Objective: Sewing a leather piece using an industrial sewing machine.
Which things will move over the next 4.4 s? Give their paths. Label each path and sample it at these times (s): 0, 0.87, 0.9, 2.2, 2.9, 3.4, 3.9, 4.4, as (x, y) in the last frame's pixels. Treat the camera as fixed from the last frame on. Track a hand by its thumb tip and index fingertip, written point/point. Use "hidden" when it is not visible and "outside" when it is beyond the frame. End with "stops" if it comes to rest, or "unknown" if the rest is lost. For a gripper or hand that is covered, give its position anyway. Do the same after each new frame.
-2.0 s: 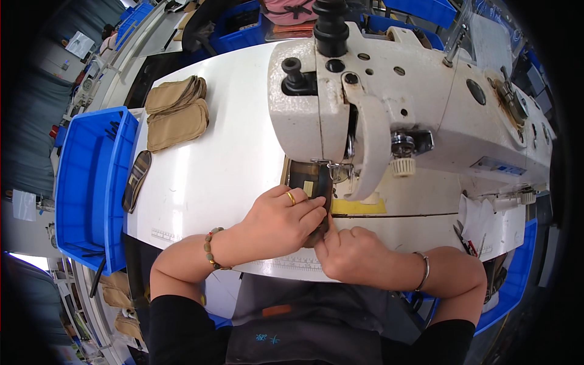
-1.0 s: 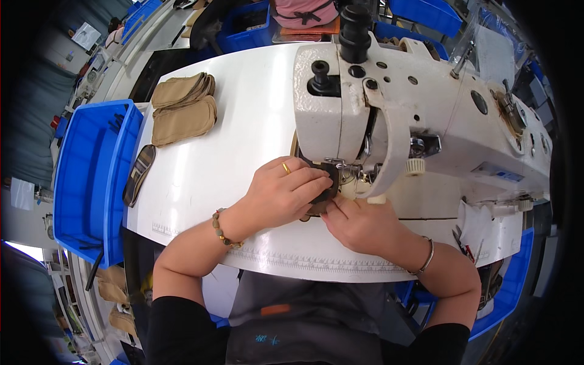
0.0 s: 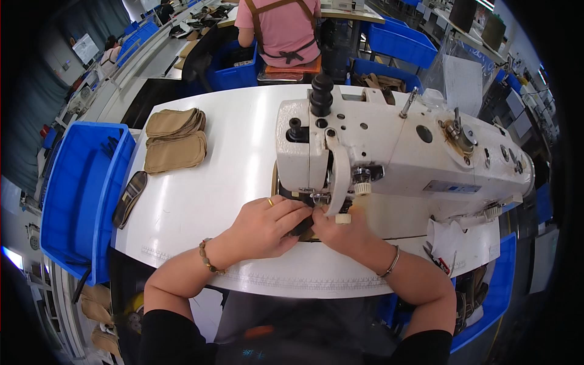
plaid and tan leather pouch: (295, 203) (297, 205) (297, 206) (287, 168) (286, 168) (285, 168) (284, 167) (272, 166)
left hand: (293, 234)/(305, 211) (296, 232)/(301, 224) (296, 232)/(301, 224) (307, 203)/(305, 199) (303, 210)/(307, 200) (305, 209)/(309, 200) (306, 210)/(307, 200) (306, 204)/(305, 186)
right hand: (314, 219)/(318, 211) (318, 251)/(313, 239) (318, 252)/(312, 239) (325, 214)/(317, 205) (335, 221)/(319, 206) (324, 215)/(319, 211) (324, 223)/(320, 209) (318, 221)/(313, 214)

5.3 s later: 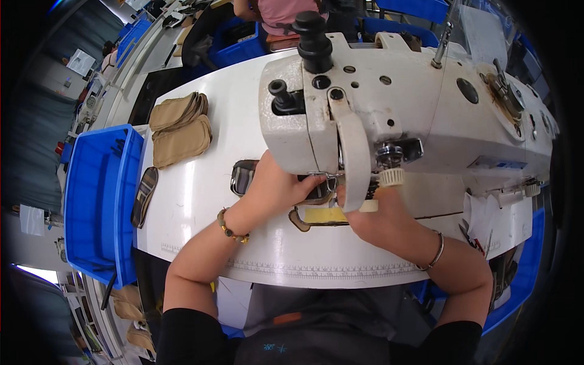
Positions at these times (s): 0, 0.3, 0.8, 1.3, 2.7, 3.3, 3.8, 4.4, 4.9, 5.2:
left hand: (321, 178)/(321, 157) (319, 172)/(321, 158) (324, 173)/(324, 158) (318, 173)/(313, 158) (316, 198)/(320, 188) (315, 202)/(326, 187) (313, 200)/(327, 187) (317, 197)/(329, 183) (315, 202)/(328, 188) (317, 198)/(326, 184)
right hand: (347, 212)/(339, 202) (350, 208)/(336, 196) (341, 208)/(333, 197) (343, 206)/(333, 197) (340, 218)/(336, 209) (336, 226)/(336, 219) (336, 225)/(337, 220) (338, 219)/(337, 213) (339, 219)/(338, 214) (344, 214)/(343, 212)

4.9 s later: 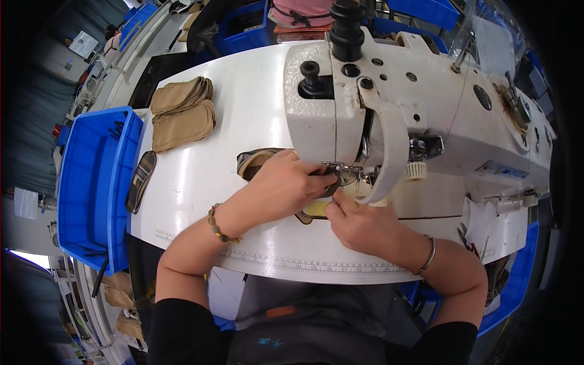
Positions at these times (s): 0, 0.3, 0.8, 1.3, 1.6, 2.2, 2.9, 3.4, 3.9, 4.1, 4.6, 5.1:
plaid and tan leather pouch: (285, 171) (283, 173) (289, 187) (293, 190) (294, 193) (296, 208) (300, 216) (300, 216) (300, 209) (314, 212) stops
left hand: (317, 195)/(331, 182) (320, 191)/(329, 178) (314, 193)/(325, 179) (319, 192)/(327, 176) (315, 195)/(328, 175) (305, 189)/(325, 173) (320, 198)/(332, 184) (324, 192)/(331, 176) (284, 179)/(300, 164) (308, 213)/(328, 212) (313, 201)/(325, 196) (318, 201)/(329, 189)
right hand: (340, 214)/(340, 209) (345, 209)/(345, 207) (345, 208)/(340, 199) (346, 207)/(341, 203) (347, 203)/(336, 192) (343, 209)/(335, 200) (336, 219)/(333, 210) (337, 215)/(331, 201) (334, 223)/(332, 208) (335, 228)/(336, 218) (345, 204)/(343, 196) (345, 226)/(346, 217)

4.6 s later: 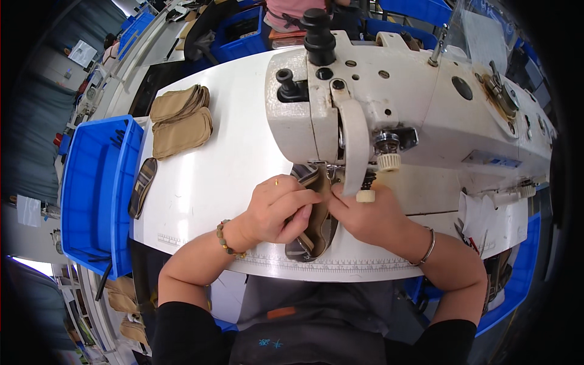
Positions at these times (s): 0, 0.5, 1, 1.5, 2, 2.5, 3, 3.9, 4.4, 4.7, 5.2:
plaid and tan leather pouch: (312, 212) (309, 209) (309, 212) (309, 211) (312, 211) (314, 192) (314, 187) (314, 176) stops
left hand: (306, 202)/(317, 197) (312, 202)/(322, 190) (310, 215)/(321, 203) (308, 228)/(318, 210) (317, 226)/(326, 210) (320, 195)/(324, 184) (312, 211)/(324, 202) (319, 187)/(326, 180) (306, 205)/(317, 195) (307, 206)/(321, 196) (316, 205)/(325, 199)
right hand: (339, 205)/(336, 196) (339, 226)/(339, 217) (334, 236)/(331, 224) (331, 251)/(334, 242) (338, 247)/(339, 242) (343, 211)/(340, 206) (345, 230)/(351, 230) (346, 209)/(350, 206) (344, 219)/(344, 214) stops

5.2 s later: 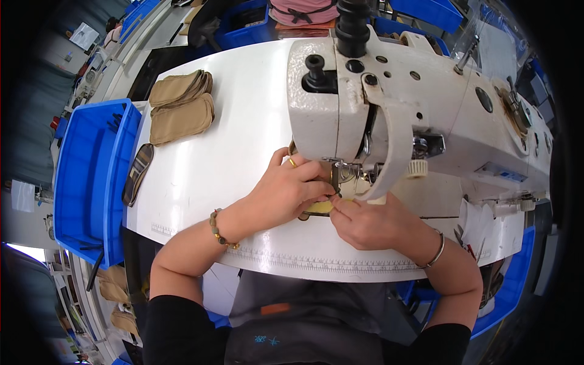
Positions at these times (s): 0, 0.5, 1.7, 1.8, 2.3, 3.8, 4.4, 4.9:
plaid and tan leather pouch: (318, 168) (305, 139) (310, 129) (313, 126) (314, 126) (296, 139) (291, 144) (287, 144)
left hand: (318, 201)/(328, 195) (326, 178)/(331, 172) (322, 169)/(326, 163) (325, 171)/(329, 166) (326, 168)/(328, 161) (324, 180)/(332, 172) (327, 179)/(330, 170) (324, 176)/(322, 167)
right hand: (345, 220)/(349, 216) (346, 201)/(348, 197) (348, 179)/(340, 170) (350, 181)/(340, 171) (353, 180)/(346, 172) (344, 185)/(340, 180) (344, 185)/(346, 185) (344, 185)/(348, 183)

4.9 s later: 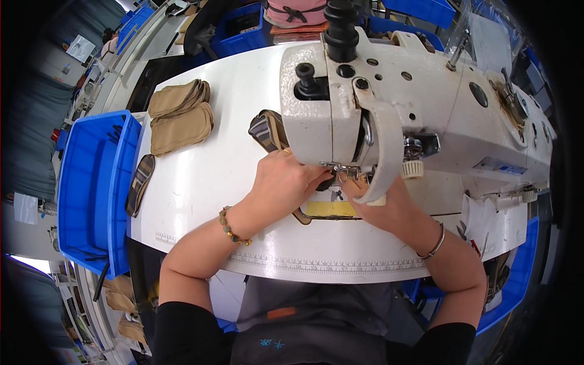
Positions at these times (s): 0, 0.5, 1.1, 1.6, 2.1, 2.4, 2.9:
plaid and tan leather pouch: (287, 150) (285, 156) (285, 158) (286, 158) (284, 161) (283, 160) (274, 169)
left hand: (324, 180)/(322, 171) (299, 190)/(317, 173) (308, 182)/(321, 168) (313, 182)/(321, 173) (312, 185)/(316, 177) (310, 179)/(311, 176) (297, 184)/(307, 167)
right hand: (345, 187)/(349, 185) (348, 197)/(358, 196) (348, 199)/(337, 182) (347, 202)/(337, 186) (349, 199)/(340, 185) (347, 196)/(342, 185) (356, 201)/(357, 196)

